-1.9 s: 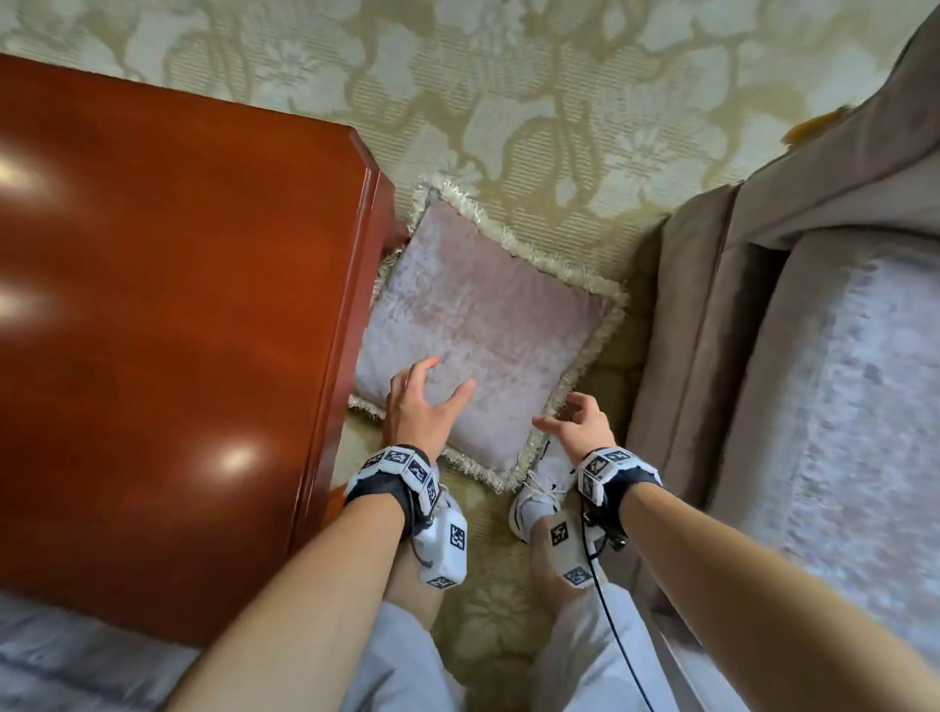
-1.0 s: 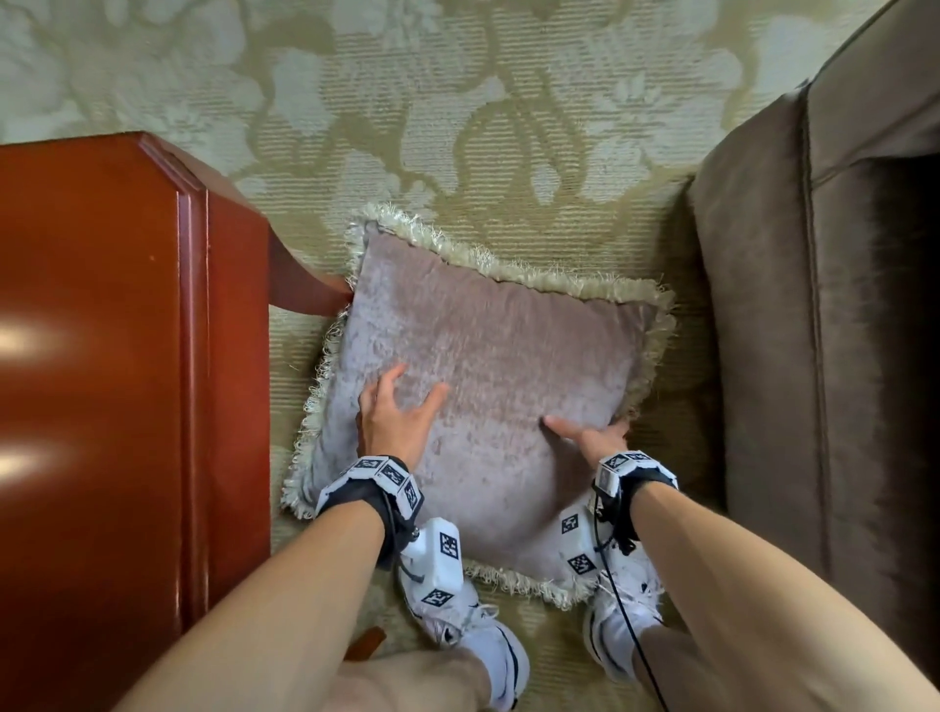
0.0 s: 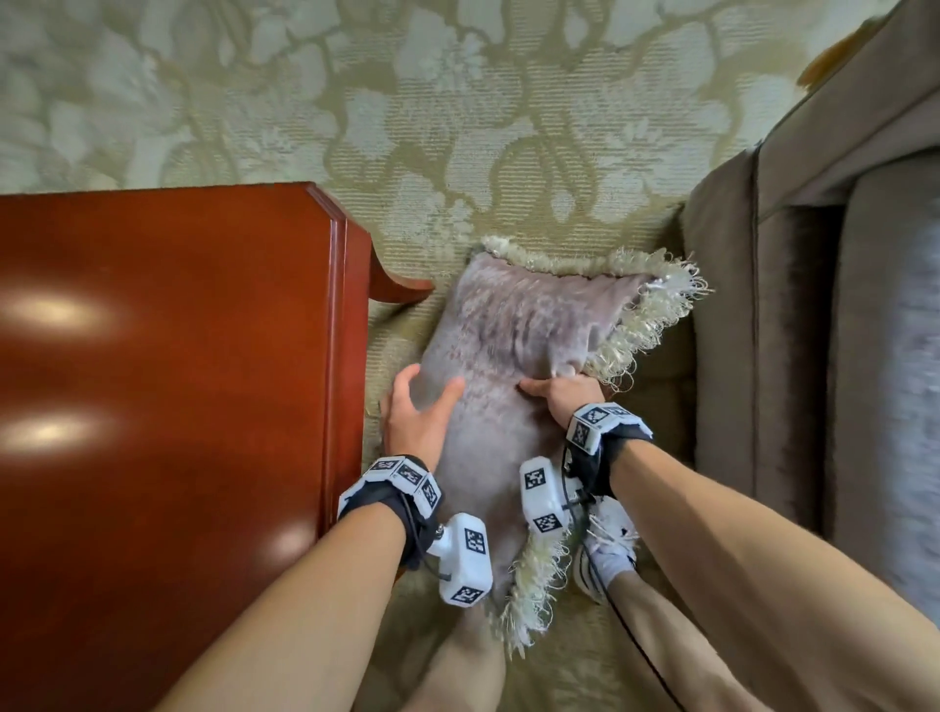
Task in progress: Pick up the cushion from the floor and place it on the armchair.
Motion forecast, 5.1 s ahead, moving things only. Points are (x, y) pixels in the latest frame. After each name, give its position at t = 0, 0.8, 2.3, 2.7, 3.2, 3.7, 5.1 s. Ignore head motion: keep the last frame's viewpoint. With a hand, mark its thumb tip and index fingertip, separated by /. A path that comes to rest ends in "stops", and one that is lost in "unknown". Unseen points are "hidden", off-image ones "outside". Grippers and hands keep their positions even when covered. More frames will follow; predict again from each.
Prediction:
mauve velvet fringed cushion: (517, 404) outside hidden hidden hidden hidden outside
right hand: (544, 362)/(549, 363) outside unknown

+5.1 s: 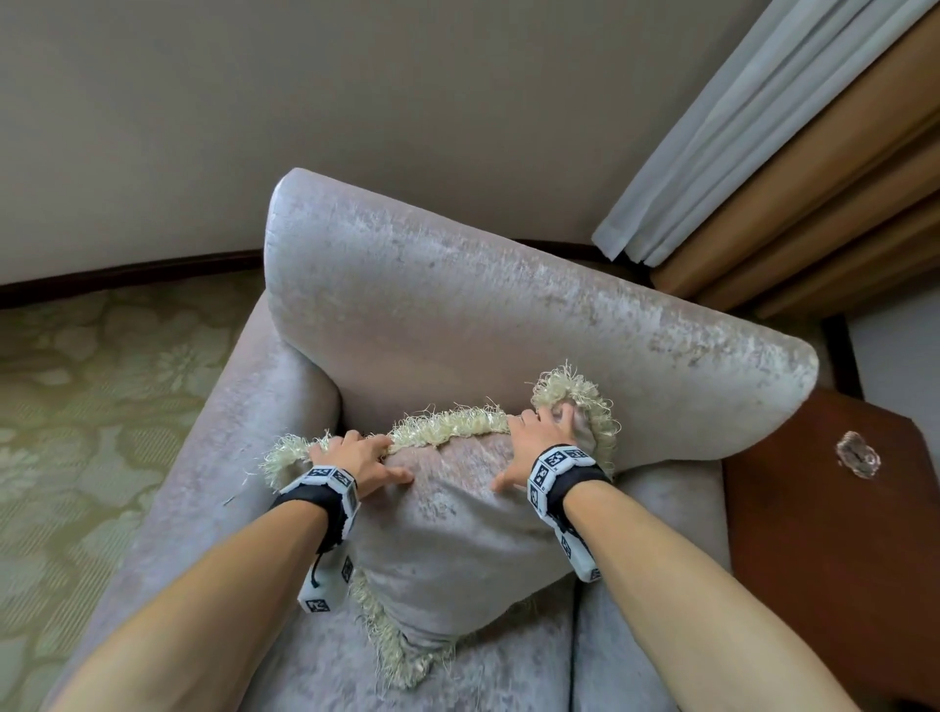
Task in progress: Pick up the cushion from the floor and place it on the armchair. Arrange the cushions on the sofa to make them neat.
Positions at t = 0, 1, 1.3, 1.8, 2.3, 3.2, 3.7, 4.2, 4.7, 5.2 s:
mauve velvet fringed cushion: (458, 521) (488, 533) (488, 533) (487, 502) (507, 492) (494, 534) (494, 534) (494, 534) (494, 534) hidden
left hand: (415, 471)/(389, 439) (481, 485)/(430, 454) (480, 474)/(427, 449) (483, 442)/(443, 406) (492, 400)/(445, 334) (560, 540)/(478, 417) (579, 541)/(539, 421) outside/(853, 661) outside unknown
right hand: (488, 482)/(512, 423) (550, 513)/(604, 508) (550, 509)/(601, 509) (552, 482)/(603, 492) (587, 471)/(609, 417) (641, 529)/(677, 442) (684, 616)/(746, 522) outside outside unknown

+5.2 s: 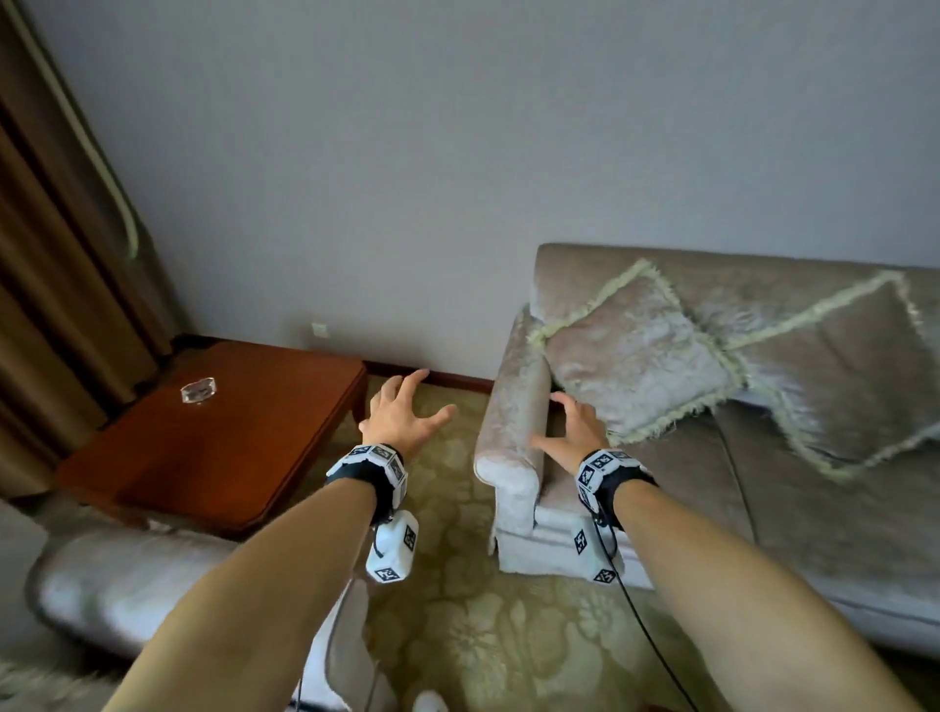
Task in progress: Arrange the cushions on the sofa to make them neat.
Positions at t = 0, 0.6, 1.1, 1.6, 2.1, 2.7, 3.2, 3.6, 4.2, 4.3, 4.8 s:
pinkish-beige velvet fringed cushion: (637, 355) (637, 355) (637, 355) (637, 355) (637, 355) (637, 355) (627, 353) (641, 368) (666, 375) (667, 377) (653, 354)
left hand: (450, 406)/(423, 370) (532, 324)/(516, 299) (573, 306)/(560, 287) (616, 295)/(597, 282) (616, 295)/(597, 282) (594, 302)/(575, 297) (593, 307)/(576, 313) (617, 317)/(598, 325) (658, 330)/(627, 326) (664, 332)/(634, 333) (653, 311)/(623, 313)
right hand: (525, 439)/(550, 397) (600, 362)/(622, 332) (624, 338)/(643, 314) (670, 319)/(680, 300) (673, 312)/(678, 296) (630, 299)/(629, 286) (625, 298)/(616, 283) (654, 320)/(653, 307) (688, 337)/(705, 335) (693, 342)/(713, 336) (683, 322)/(697, 323)

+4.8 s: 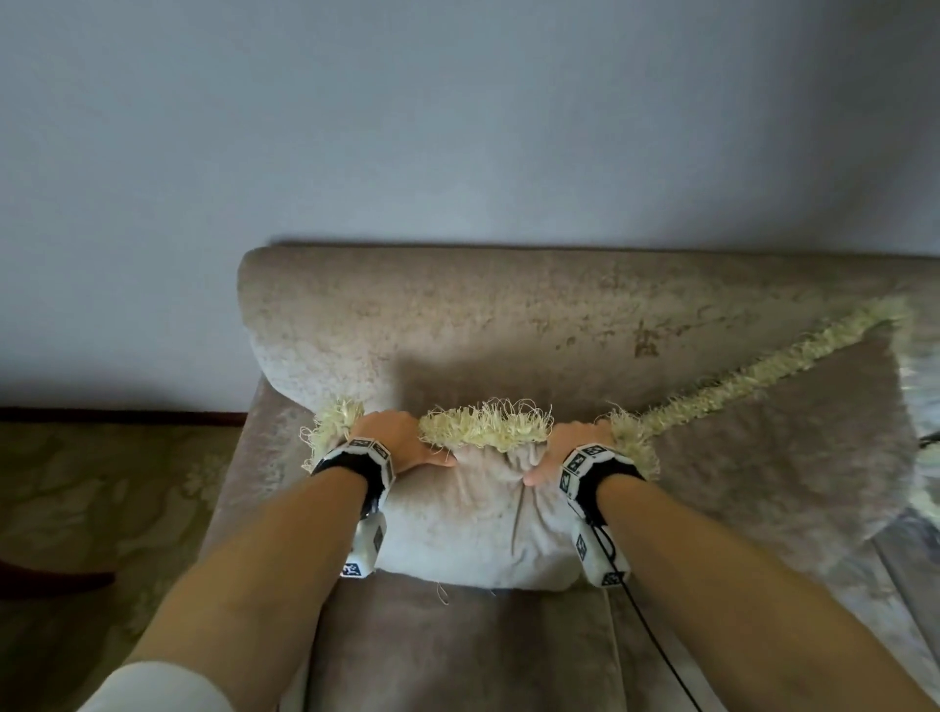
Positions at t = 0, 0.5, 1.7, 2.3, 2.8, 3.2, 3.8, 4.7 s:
pinkish-beige velvet fringed cushion: (477, 511) (470, 506) (463, 464) stops
taupe velvet fringed cushion: (786, 448) (786, 448) (786, 448) (786, 448) (786, 448) (786, 448) (786, 448) (786, 468)
left hand: (461, 463)/(406, 457) (453, 463)/(405, 453) (479, 370)/(466, 329) (608, 447)/(586, 384) (864, 580)/(798, 487) outside/(883, 487) (825, 450)/(768, 398) (758, 415)/(709, 381)
right hand: (522, 481)/(554, 458) (521, 477)/(554, 453) (572, 414)/(580, 367) (717, 517)/(754, 453) outside outside outside (801, 388)/(796, 359)

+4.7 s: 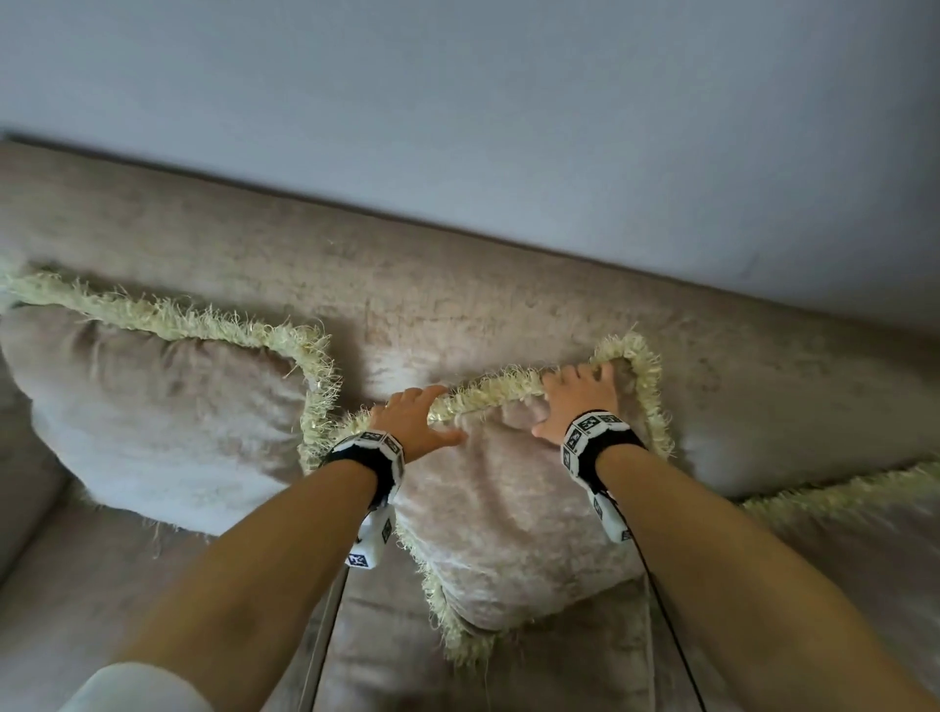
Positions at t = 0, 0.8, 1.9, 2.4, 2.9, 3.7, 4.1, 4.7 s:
taupe velvet fringed cushion: (507, 499) (524, 541) (523, 558) (509, 523) (538, 492) (523, 482) stops
left hand: (466, 435)/(446, 386) (502, 504)/(459, 470) (496, 513)/(458, 502) (513, 476)/(462, 452) (509, 444)/(498, 384) (568, 545)/(528, 461) (582, 640)/(559, 542) outside/(711, 652)
right hand: (530, 414)/(548, 381) (570, 493)/(599, 482) (592, 537)/(630, 496) (597, 513)/(637, 474) (667, 472)/(676, 428) (705, 602)/(741, 515) outside/(808, 666) outside

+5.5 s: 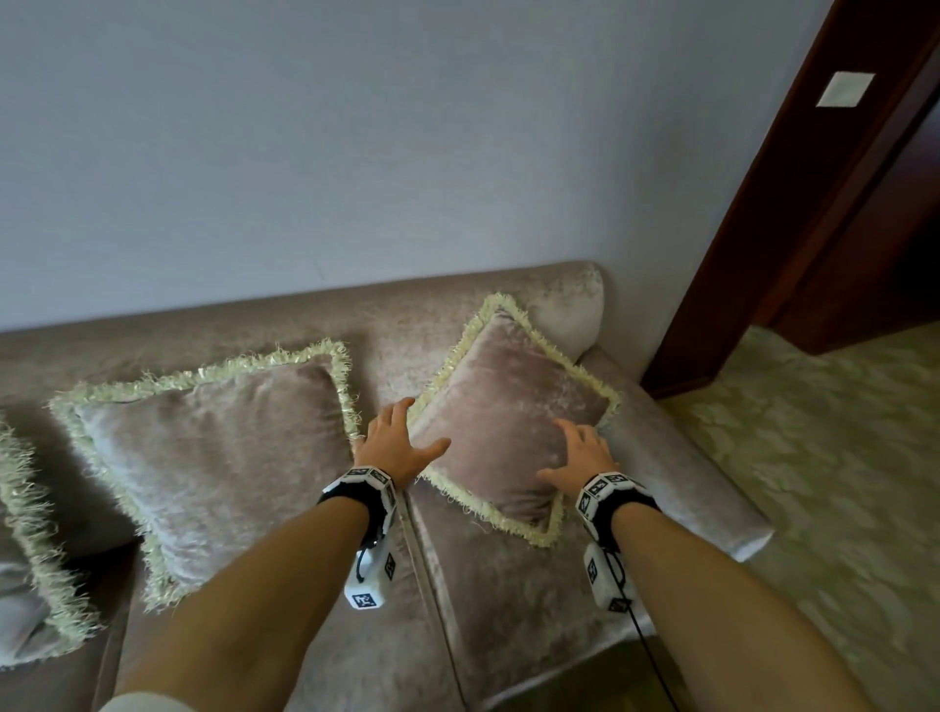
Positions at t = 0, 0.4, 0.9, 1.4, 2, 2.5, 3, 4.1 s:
dark mauve velvet fringed cushion: (502, 414) (502, 414) (502, 414) (502, 414) (496, 413) (520, 426) (542, 432) (527, 394)
left hand: (449, 438)/(411, 397) (475, 388)/(439, 368) (468, 364)/(438, 352) (444, 366)/(413, 362) (455, 366)/(430, 366) (488, 399)/(456, 399) (503, 412)/(493, 413) (488, 352)/(478, 358)
right hand: (540, 472)/(555, 422) (550, 421)/(561, 383) (521, 369)/(518, 339) (481, 352)/(462, 339) (482, 369)/(484, 362) (526, 378)/(527, 368) (564, 387)/(566, 381) (548, 348)/(551, 337)

